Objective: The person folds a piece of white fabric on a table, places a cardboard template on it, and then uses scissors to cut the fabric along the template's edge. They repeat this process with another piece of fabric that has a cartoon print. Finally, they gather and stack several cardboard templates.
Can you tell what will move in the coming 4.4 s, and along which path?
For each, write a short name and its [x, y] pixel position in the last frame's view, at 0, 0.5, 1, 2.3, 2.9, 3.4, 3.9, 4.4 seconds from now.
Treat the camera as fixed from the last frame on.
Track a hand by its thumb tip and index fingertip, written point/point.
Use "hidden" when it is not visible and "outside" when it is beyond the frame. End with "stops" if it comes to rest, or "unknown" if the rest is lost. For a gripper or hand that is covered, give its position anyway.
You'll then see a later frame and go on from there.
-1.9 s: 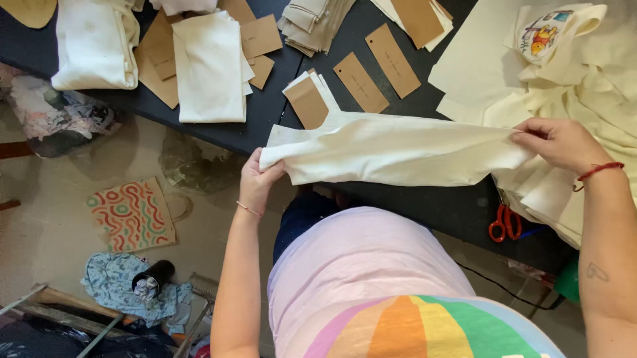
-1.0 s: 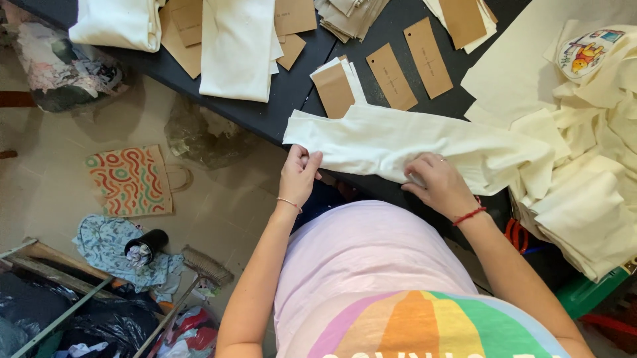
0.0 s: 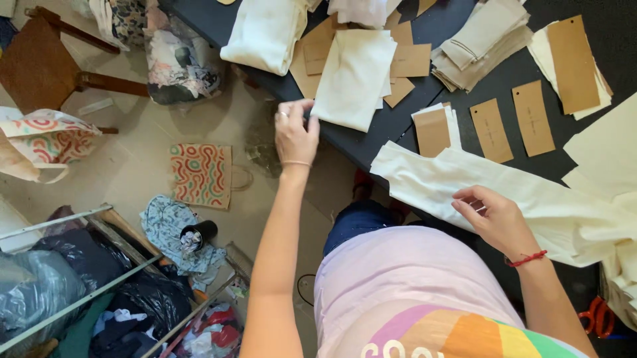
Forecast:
long cream fabric panel: [498, 199] [498, 199] [498, 199] [549, 211] [584, 218] stops
folded white fabric bundle: [265, 33] outside [437, 130] [489, 209] [501, 209] [500, 223] [518, 221] [500, 221]
taupe fabric strips: hidden hidden hidden hidden hidden [619, 252] outside outside
small taupe fabric strips: hidden hidden hidden [472, 175] [468, 177] [485, 199] [496, 201] [483, 199]
left hand: [313, 117]/[312, 107] [239, 10]/outside [396, 150]/[420, 151] [396, 184]/[381, 158] [450, 194]/[447, 186] [450, 195]/[453, 184] [466, 202]/[481, 200] [452, 205]/[474, 197]
right hand: [456, 205]/[454, 202] [419, 183]/[409, 183] [472, 137]/[448, 124] [520, 235]/[559, 229] [462, 215]/[469, 208] outside outside [619, 251]/outside

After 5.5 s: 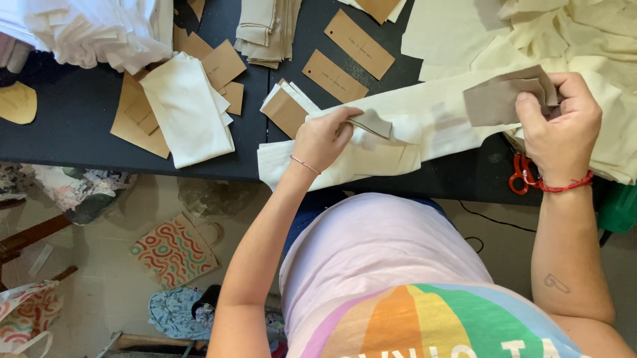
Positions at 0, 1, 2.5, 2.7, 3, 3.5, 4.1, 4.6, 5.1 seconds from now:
folded white fabric bundle: [383, 154] [383, 154] [383, 154] [383, 154] [370, 150] stops
taupe fabric strips: [506, 96] [382, 147] [453, 175] [452, 189] [437, 150] [385, 130] [302, 16] [264, 8] [264, 8]
left hand: [344, 125]/[359, 115] [373, 165]/[377, 141] [370, 174]/[411, 138] [380, 177]/[403, 135] [343, 168]/[342, 141] [361, 153]/[363, 140] [291, 30]/[288, 18] [263, 82]/[227, 59] [307, 108]/[292, 83]
right hand: [528, 95]/[533, 92] [387, 125]/[385, 97] [434, 151]/[415, 136] [414, 169]/[398, 137] [418, 140]/[416, 118] [380, 115]/[401, 58] [410, 103]/[423, 62] [448, 93]/[465, 56] outside

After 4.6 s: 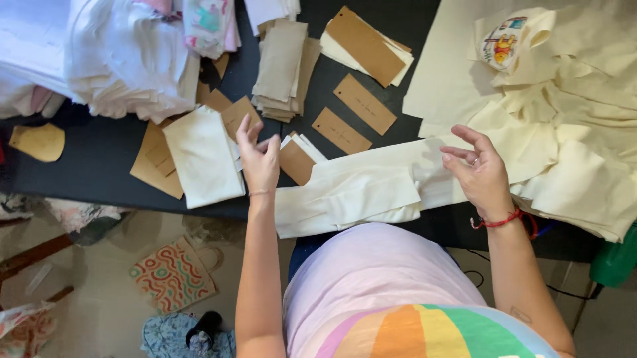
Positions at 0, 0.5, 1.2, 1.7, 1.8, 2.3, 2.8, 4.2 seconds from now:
cream fabric with cartoon print: [511, 42] [508, 42] [494, 53] [494, 47] stops
large cardboard template: [365, 46] [365, 46] [365, 46] [365, 46] [365, 46] [357, 42] outside [431, 13]
stack of cream fabric rectangles: [343, 52] [343, 52] [343, 52] [343, 52] [343, 52] [343, 52] [363, 52] [368, 172]
left hand: [276, 138]/[246, 117] [317, 167]/[304, 144] [297, 192]/[301, 190] [289, 165]/[272, 149] [290, 165]/[274, 149] [285, 157]/[275, 135] [368, 63]/[381, 41] [372, 177]/[358, 170]
right hand: [445, 158]/[460, 126] [522, 54]/[539, 41] [497, 101]/[507, 77] [385, 125]/[379, 122] [387, 121]/[383, 113] [385, 74]/[391, 55] [437, 15]/[440, 7] [466, 7]/[466, 26]

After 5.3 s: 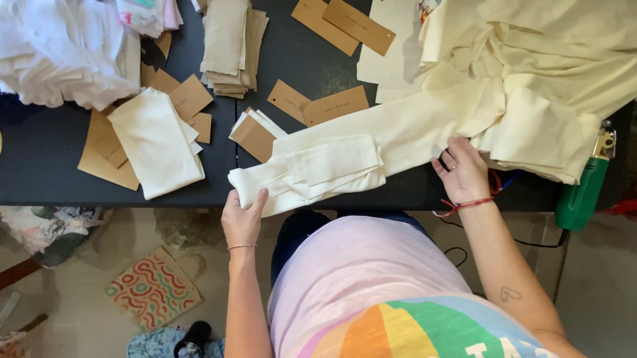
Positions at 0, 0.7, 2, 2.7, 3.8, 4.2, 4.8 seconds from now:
long cream fabric panel: [388, 134] [365, 138] [335, 141] [335, 141] [335, 141] [335, 141] [375, 133]
folded white fabric bundle: [323, 174] [313, 172] [300, 182] [300, 182] [422, 102] [353, 139] [326, 154]
stack of cream fabric rectangles: [338, 159] [328, 157] [299, 165] [326, 162] [281, 174] [347, 150] [415, 125]
left hand: [269, 190]/[251, 193] [248, 188]/[242, 181] [269, 188]/[265, 182] [291, 183]/[272, 173] [263, 168]/[256, 173] [250, 187]/[237, 180] [248, 199]/[230, 192]
right hand: [448, 139]/[454, 143] [440, 118]/[438, 110] [312, 145]/[304, 139] [374, 147]/[370, 139] [438, 93]/[464, 91] [362, 134]/[374, 118] [425, 132]/[451, 111]

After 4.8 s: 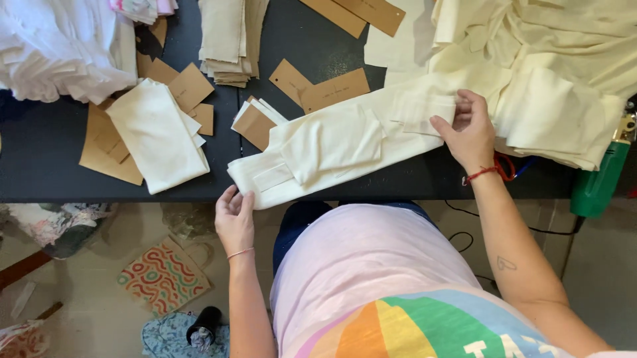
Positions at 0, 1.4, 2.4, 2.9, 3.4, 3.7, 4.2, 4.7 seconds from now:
long cream fabric panel: [383, 124] [384, 122] [339, 140] [337, 138] [377, 124] stops
folded white fabric bundle: [330, 144] [323, 143] [311, 151] [314, 148] [320, 149] stops
stack of cream fabric rectangles: [423, 111] [351, 154] [345, 154] [343, 154] [366, 145] [366, 144] [375, 134] [330, 106]
red-handled scissors: [504, 166] [504, 166] [504, 166] [504, 166] [495, 162] [490, 159] [486, 160] [481, 175]
left hand: [251, 194]/[233, 188] [268, 182]/[256, 186] [265, 179]/[257, 184] [265, 183]/[253, 185] [338, 154]/[330, 148] [346, 156]/[337, 144] [365, 153]/[351, 149] [338, 129]/[332, 99]
right hand: [434, 119]/[462, 95] [453, 118]/[462, 125] [375, 145]/[373, 134] [397, 108]/[400, 105] [480, 153]/[477, 151] [482, 176]/[492, 157] [480, 174]/[496, 153] [486, 203]/[487, 185]

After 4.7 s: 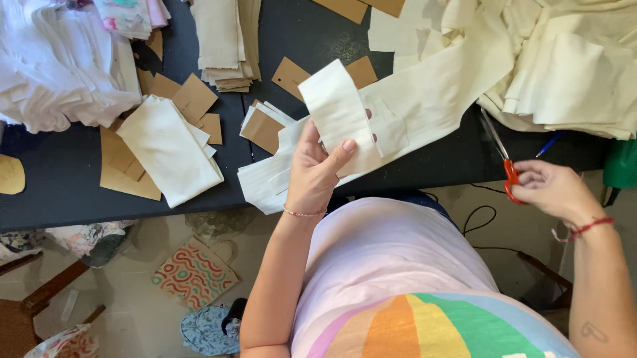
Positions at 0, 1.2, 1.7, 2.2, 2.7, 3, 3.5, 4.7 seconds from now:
stack of cream fabric rectangles: [340, 117] [104, 212] [152, 337] outside outside outside outside outside
red-handled scissors: [506, 161] [249, 256] [282, 354] outside outside outside outside outside
left hand: [351, 142]/[342, 107] [134, 230]/[103, 184] [184, 335]/[137, 305] outside outside outside outside outside
right hand: [512, 191]/[512, 172] [312, 275]/[305, 237] [359, 315]/[338, 274] [421, 339]/[391, 304] [433, 357]/[399, 320] outside/[402, 323] [430, 356]/[399, 320] [403, 334]/[376, 298]

